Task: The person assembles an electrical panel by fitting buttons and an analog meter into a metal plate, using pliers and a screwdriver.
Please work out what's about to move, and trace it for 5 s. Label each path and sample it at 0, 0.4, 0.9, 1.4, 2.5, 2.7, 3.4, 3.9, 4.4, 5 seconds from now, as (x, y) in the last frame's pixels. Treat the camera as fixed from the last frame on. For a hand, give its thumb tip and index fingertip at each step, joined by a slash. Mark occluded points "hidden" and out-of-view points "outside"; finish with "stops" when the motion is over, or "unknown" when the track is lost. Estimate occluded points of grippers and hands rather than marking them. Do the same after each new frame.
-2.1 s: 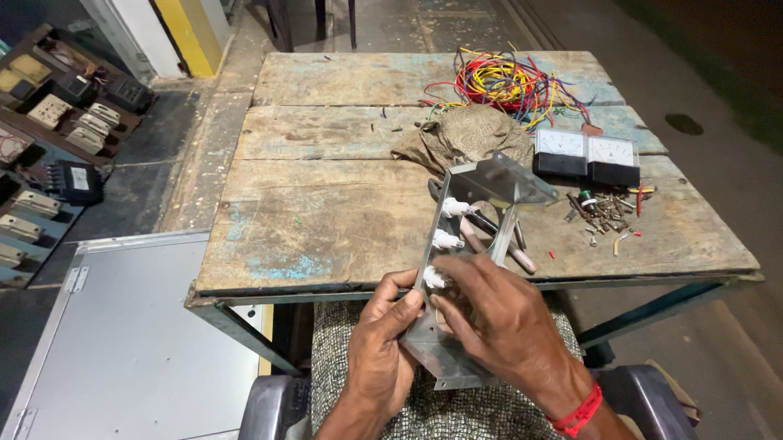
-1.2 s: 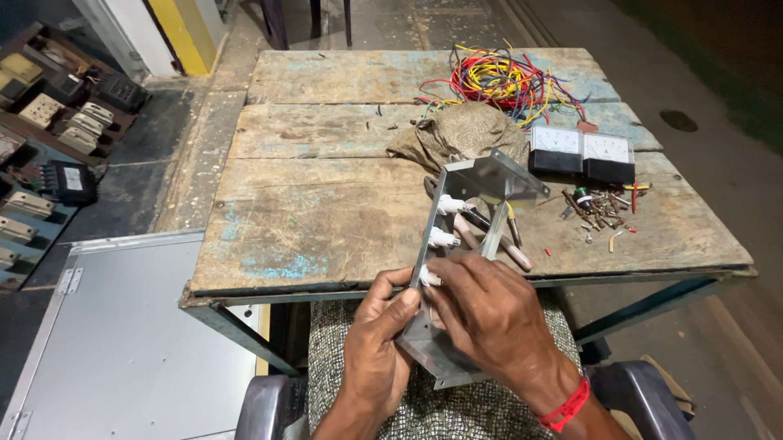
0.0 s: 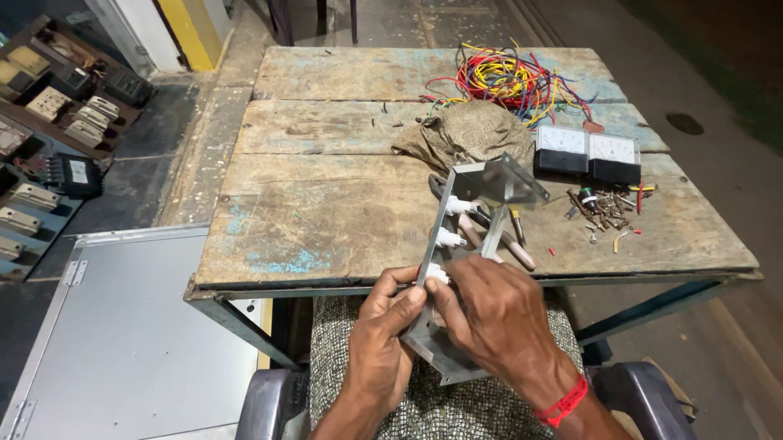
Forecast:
bent metal panel plate: (460, 257) (458, 257) (458, 255) (456, 249) (486, 204) (485, 207) (485, 207) (487, 202) (492, 203) (491, 206)
white button with red cap: (436, 275) (436, 275) (437, 274) (434, 269) (461, 222) (460, 227) (458, 226) (459, 222) (464, 222) (466, 224)
left hand: (418, 289)/(425, 275) (420, 287)/(427, 272) (421, 290)/(427, 275) (418, 285)/(420, 264) (444, 236)/(451, 221) (441, 242)/(446, 225) (444, 242)/(450, 227) (446, 240)/(450, 222) (447, 242)/(452, 224) (449, 242)/(459, 227)
right hand: (437, 285)/(449, 270) (436, 291)/(449, 260) (432, 283)/(446, 269) (429, 287)/(441, 249) (459, 236)/(470, 207) (457, 239)/(464, 208) (455, 241)/(466, 210) (454, 240)/(463, 207) (458, 228)/(468, 212) (464, 242)/(470, 207)

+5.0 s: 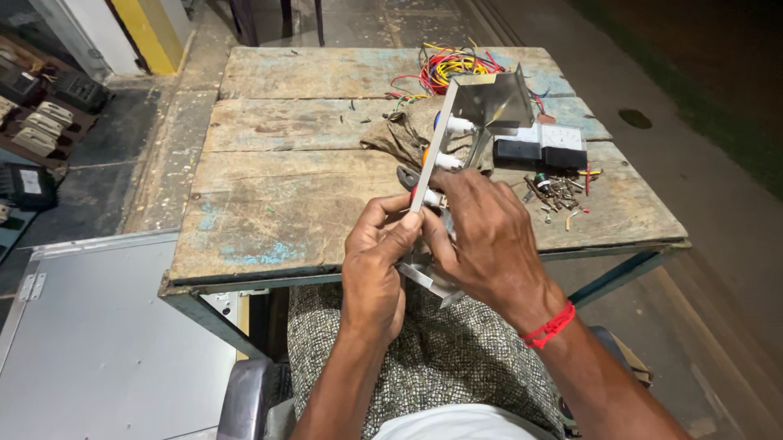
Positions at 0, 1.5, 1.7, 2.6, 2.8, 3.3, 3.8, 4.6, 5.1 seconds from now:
bent metal panel plate: (453, 181) (461, 200) (457, 206) (441, 227) (440, 226) (439, 226) stops
white button with red cap: (431, 198) (441, 215) (439, 216) (424, 225) (423, 225) (422, 227) stops
left hand: (416, 216)/(425, 203) (405, 219)/(426, 203) (406, 215)/(427, 204) (400, 222)/(409, 217) (399, 222)/(406, 224) (398, 223)/(406, 220) (397, 224)/(407, 217) (387, 222)/(400, 220) (390, 223)/(403, 223)
right hand: (429, 214)/(434, 182) (433, 226)/(437, 195) (433, 228)/(436, 198) (422, 232)/(422, 209) (421, 231)/(421, 213) (415, 232)/(420, 214) (418, 237)/(418, 216) (413, 241)/(419, 208) (411, 237)/(414, 215)

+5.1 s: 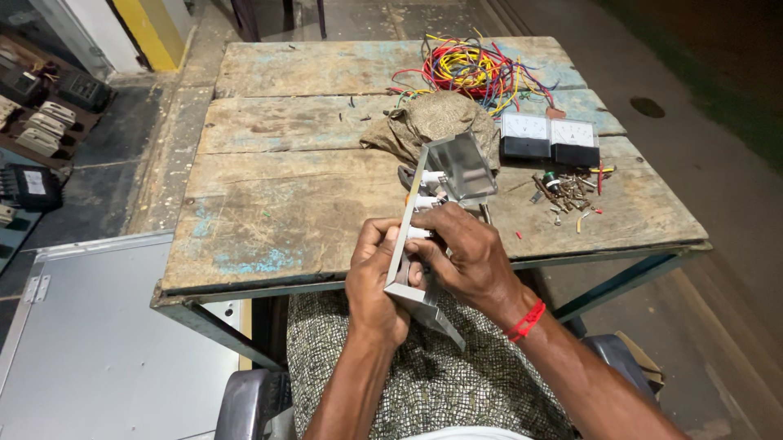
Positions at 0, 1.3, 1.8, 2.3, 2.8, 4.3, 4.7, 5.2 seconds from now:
bent metal panel plate: (434, 230) (437, 227) (437, 226) (436, 226) (436, 226) (358, 211) (355, 214) (356, 207)
pink-handled pliers: (407, 178) (407, 178) (407, 178) (407, 178) (407, 178) (461, 208) (485, 221) (407, 239)
white button with red cap: (417, 233) (420, 235) (419, 236) (418, 235) (419, 236) (326, 217) (330, 218) (340, 216)
left hand: (389, 227)/(402, 227) (390, 230)/(402, 227) (387, 230)/(400, 236) (388, 229)/(399, 235) (389, 228)/(399, 235) (298, 226)/(315, 220) (295, 226)/(315, 214) (309, 216)/(324, 210)
right hand: (411, 243)/(414, 220) (413, 243)/(416, 224) (415, 244)/(415, 228) (413, 242)/(415, 225) (412, 243)/(420, 229) (463, 210)/(464, 222) (481, 254)/(464, 231) (452, 283)/(425, 194)

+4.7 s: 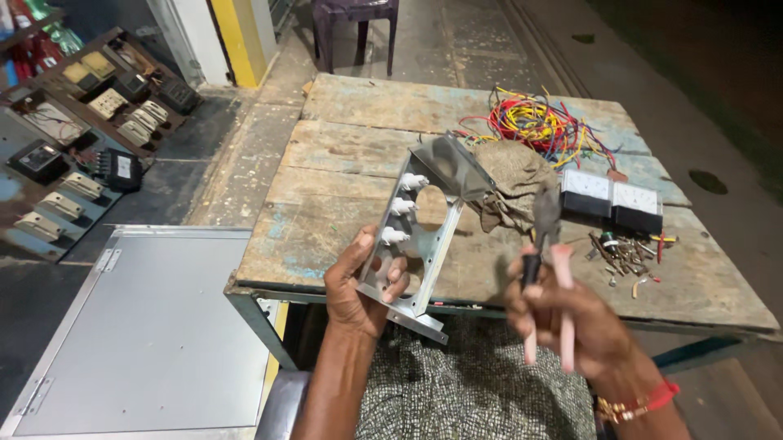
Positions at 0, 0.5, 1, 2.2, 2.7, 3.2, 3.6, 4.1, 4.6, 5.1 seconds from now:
bent metal panel plate: (416, 236) (418, 230) (422, 227) (426, 233) (431, 234) (434, 238) (436, 241) (437, 243) (437, 243) (427, 245)
pink-handled pliers: (547, 259) (473, 263) (469, 251) (475, 263) (476, 253) (478, 247) stops
white button with red cap: (393, 236) (402, 236) (409, 236) (418, 243) (414, 240) (414, 243) (418, 245) (420, 247) (420, 247) (402, 240)
left hand: (362, 238)/(379, 231) (375, 231)/(387, 228) (379, 232)/(393, 231) (391, 235)/(399, 234) (386, 233)/(400, 233) (388, 235)/(397, 242) (394, 238)/(400, 242) (397, 239)/(402, 247) (399, 241)/(403, 245) (382, 242)/(387, 236)
right hand: (531, 292)/(515, 268) (499, 315)/(485, 227) (502, 290)/(489, 209) (511, 305)/(494, 231) (505, 279)/(493, 212) (504, 263)/(491, 208) (496, 270)/(492, 216) (516, 278)/(497, 218) (518, 282)/(497, 218) (498, 281)/(499, 211)

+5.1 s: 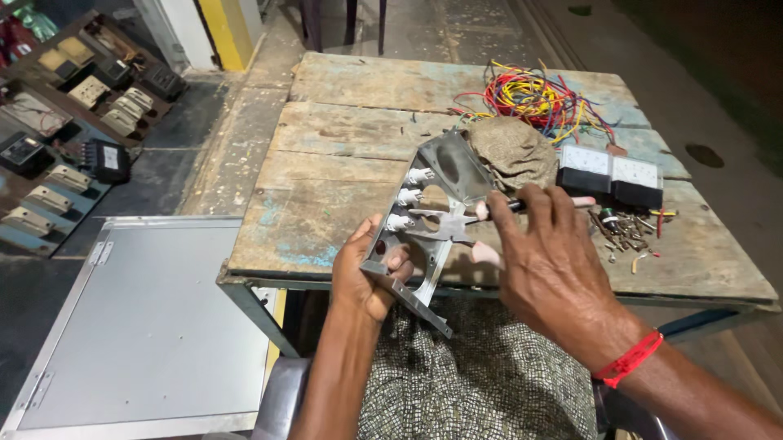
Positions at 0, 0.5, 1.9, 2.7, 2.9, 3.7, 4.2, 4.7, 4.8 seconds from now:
pink-handled pliers: (480, 230) (463, 241) (458, 251) (458, 250) (475, 236) (474, 227) stops
right hand: (497, 262)/(497, 188) (474, 265)/(481, 219) (466, 274)/(474, 242) (477, 276)/(479, 229) (496, 270)/(498, 227) (512, 248)/(498, 186) (496, 241)/(492, 182) (503, 251)/(496, 187) (503, 245)/(495, 184)

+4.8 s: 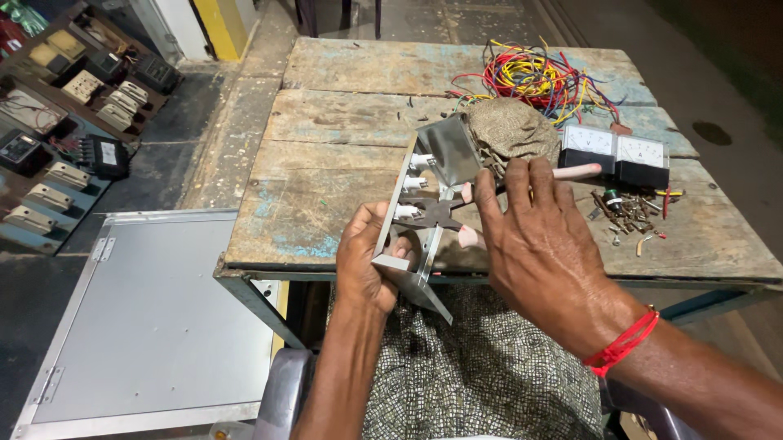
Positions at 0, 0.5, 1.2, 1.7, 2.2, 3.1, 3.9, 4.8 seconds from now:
bent metal panel plate: (425, 209) (420, 209) (420, 210) (444, 210) (448, 211) (452, 214) (448, 214) (442, 212)
pink-handled pliers: (469, 214) (478, 213) (516, 229) stops
white button with red cap: (405, 213) (390, 208) (384, 210) (413, 214) (418, 216) stops
left hand: (379, 204)/(387, 212) (366, 214)/(369, 206) (359, 218)/(378, 203) (393, 223)/(409, 207) (387, 210)/(411, 208) (394, 212)/(409, 217) (398, 216)/(405, 219) (391, 219)/(401, 217)
right hand: (502, 232)/(493, 169) (492, 241)/(509, 163) (462, 228)/(471, 192) (418, 223)/(423, 208) (417, 230)/(421, 204) (425, 233)/(426, 209) (418, 233)/(425, 214) (415, 235)/(420, 217)

